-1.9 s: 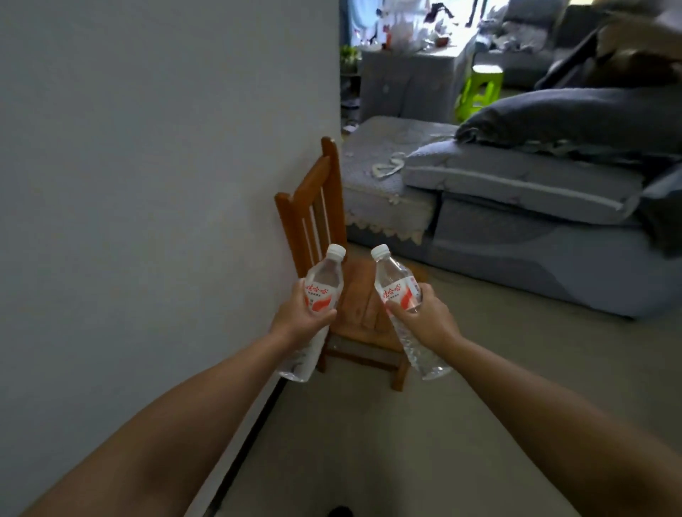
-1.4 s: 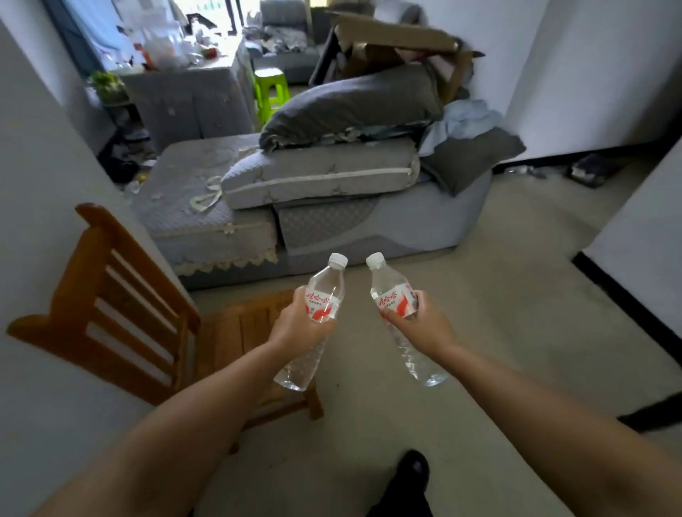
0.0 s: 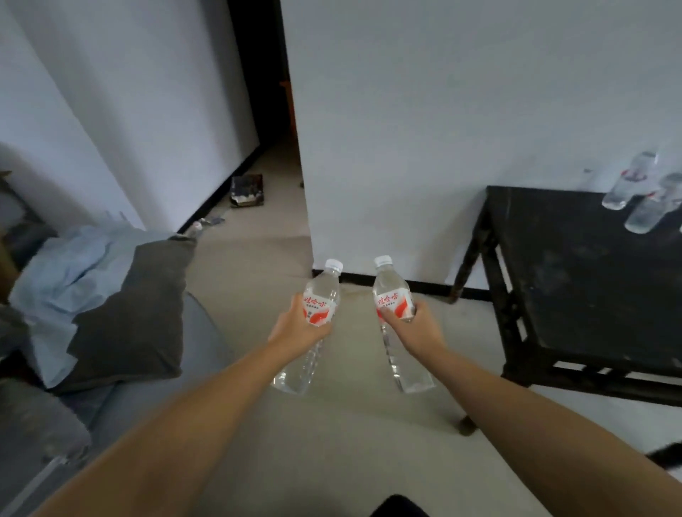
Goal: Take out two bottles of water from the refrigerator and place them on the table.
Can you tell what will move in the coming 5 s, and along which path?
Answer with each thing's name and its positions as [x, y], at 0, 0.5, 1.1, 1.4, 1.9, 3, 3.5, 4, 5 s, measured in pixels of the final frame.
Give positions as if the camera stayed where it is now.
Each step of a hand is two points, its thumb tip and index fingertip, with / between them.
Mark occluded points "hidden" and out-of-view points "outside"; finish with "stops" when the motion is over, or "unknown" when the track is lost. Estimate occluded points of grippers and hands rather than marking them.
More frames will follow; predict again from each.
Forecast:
clear water bottle with red and white label: [310, 326] [383, 237] [447, 187] [488, 169] [586, 196] outside outside outside hidden
clear water bottle with red and white label: [401, 325] [452, 249] [500, 201] [534, 191] [623, 227] outside outside outside hidden
left hand: [332, 324]/[313, 301] [402, 233]/[387, 215] [461, 184]/[455, 172] [500, 167]/[502, 157] [590, 199]/[595, 190] outside [635, 208]/[642, 208] [503, 167]/[506, 169] [354, 174]/[345, 174]
right hand: [378, 307]/[399, 306] [437, 233]/[457, 237] [494, 186]/[512, 196] [533, 177]/[550, 194] [620, 219]/[643, 237] outside [657, 251]/[674, 264] [536, 189]/[539, 193] [382, 168]/[377, 170]

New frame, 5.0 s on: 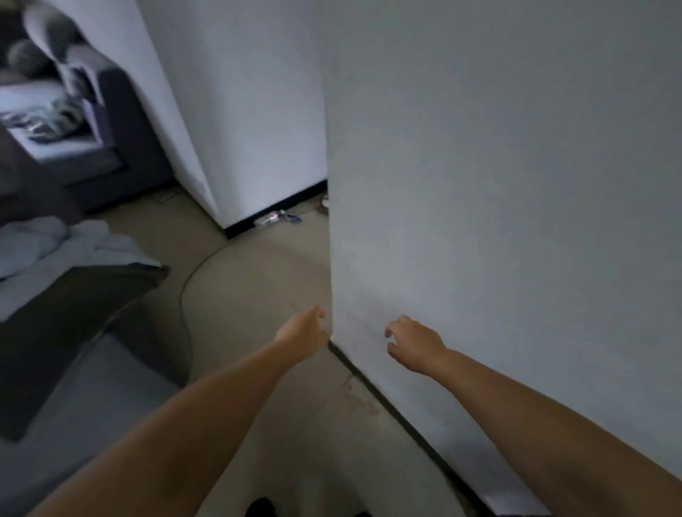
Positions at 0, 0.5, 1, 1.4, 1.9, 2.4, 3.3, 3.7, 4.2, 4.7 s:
left hand: [324, 330]/[322, 314] [36, 492]/[29, 471] outside unknown
right hand: [389, 339]/[387, 331] [132, 426]/[123, 399] outside unknown

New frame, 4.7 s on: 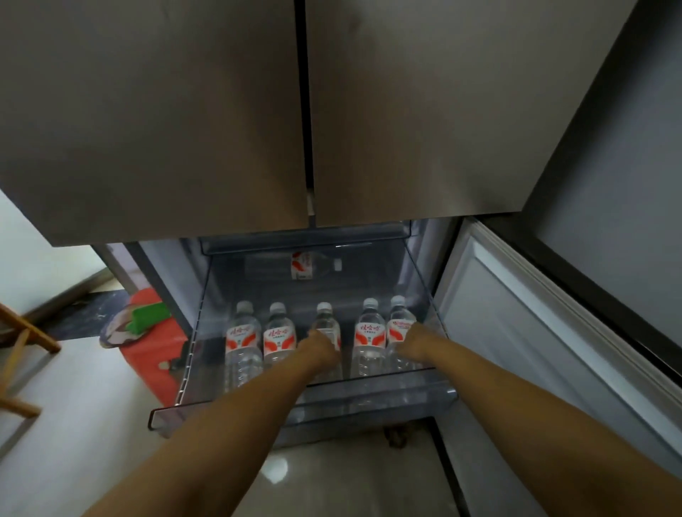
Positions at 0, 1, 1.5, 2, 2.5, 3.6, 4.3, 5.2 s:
clear water bottle with red and white label: [325, 346] [329, 339] [335, 313] [335, 321] [396, 411] hidden hidden hidden
clear water bottle with red and white label: [403, 340] [401, 329] [403, 304] [439, 313] [546, 508] hidden hidden hidden
left hand: [341, 347]/[325, 338] [355, 332]/[323, 320] [347, 293]/[347, 300] [347, 295]/[352, 304] [429, 429]/[418, 381] unknown
right hand: [385, 350]/[395, 338] [379, 326]/[407, 311] [391, 283]/[390, 295] [427, 287]/[430, 292] [516, 483]/[565, 477] unknown

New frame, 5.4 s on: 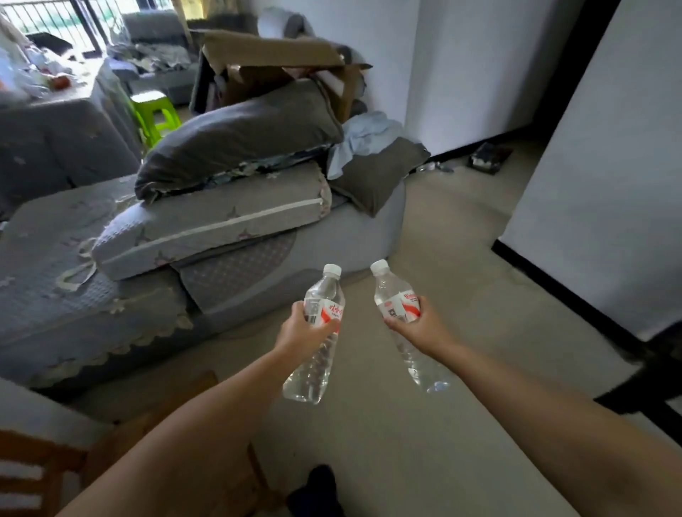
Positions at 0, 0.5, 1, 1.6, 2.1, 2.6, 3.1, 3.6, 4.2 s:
clear water bottle with red and white label: [317, 334] [378, 225] [451, 205] [574, 185] [668, 176] outside outside outside outside
clear water bottle with red and white label: [407, 326] [458, 248] [514, 237] [647, 223] outside outside outside outside outside
left hand: [339, 319]/[317, 310] [397, 219]/[384, 210] [470, 204]/[464, 195] [598, 186]/[592, 176] outside outside outside outside outside
right hand: [382, 318]/[403, 304] [441, 230]/[463, 233] [501, 220]/[524, 225] [635, 200]/[670, 216] outside outside outside outside outside

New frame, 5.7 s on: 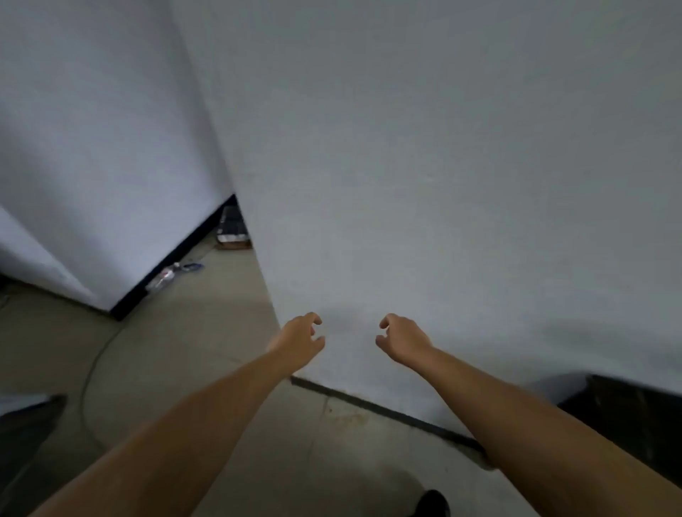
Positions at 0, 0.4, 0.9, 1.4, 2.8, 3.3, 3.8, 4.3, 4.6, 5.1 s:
left hand: [324, 335]/[320, 322] [113, 425]/[104, 418] outside unknown
right hand: [378, 334]/[383, 324] [203, 361]/[206, 357] outside outside unknown

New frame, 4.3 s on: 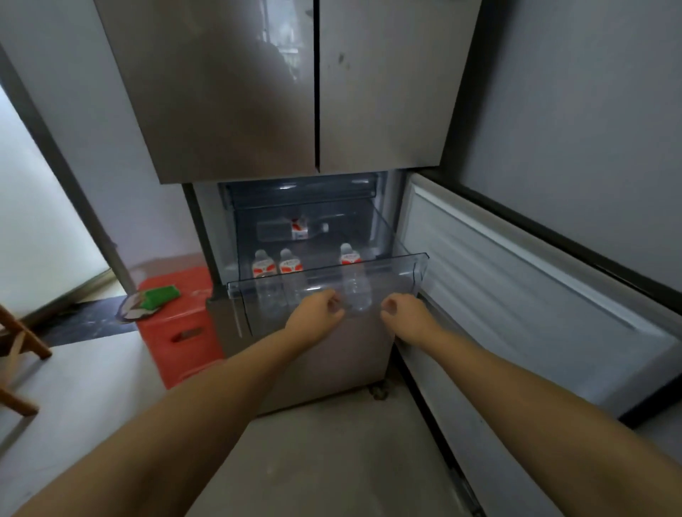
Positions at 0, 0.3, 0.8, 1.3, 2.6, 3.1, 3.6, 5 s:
clear water bottle with red and white label: [294, 279] [294, 279] [294, 279] [296, 280] [374, 226] [461, 341] outside hidden
clear water bottle with red and white label: [354, 276] [354, 276] [354, 276] [352, 272] [418, 235] [532, 413] outside hidden
left hand: [340, 309]/[339, 302] [327, 250]/[327, 244] [307, 268]/[298, 272] [311, 278]/[277, 268] [385, 210]/[386, 211] [484, 351]/[491, 318] outside unknown
right hand: [383, 310]/[384, 308] [361, 240]/[360, 242] [343, 255]/[352, 255] [339, 275]/[362, 264] [405, 213]/[421, 221] [514, 376]/[554, 394] outside unknown

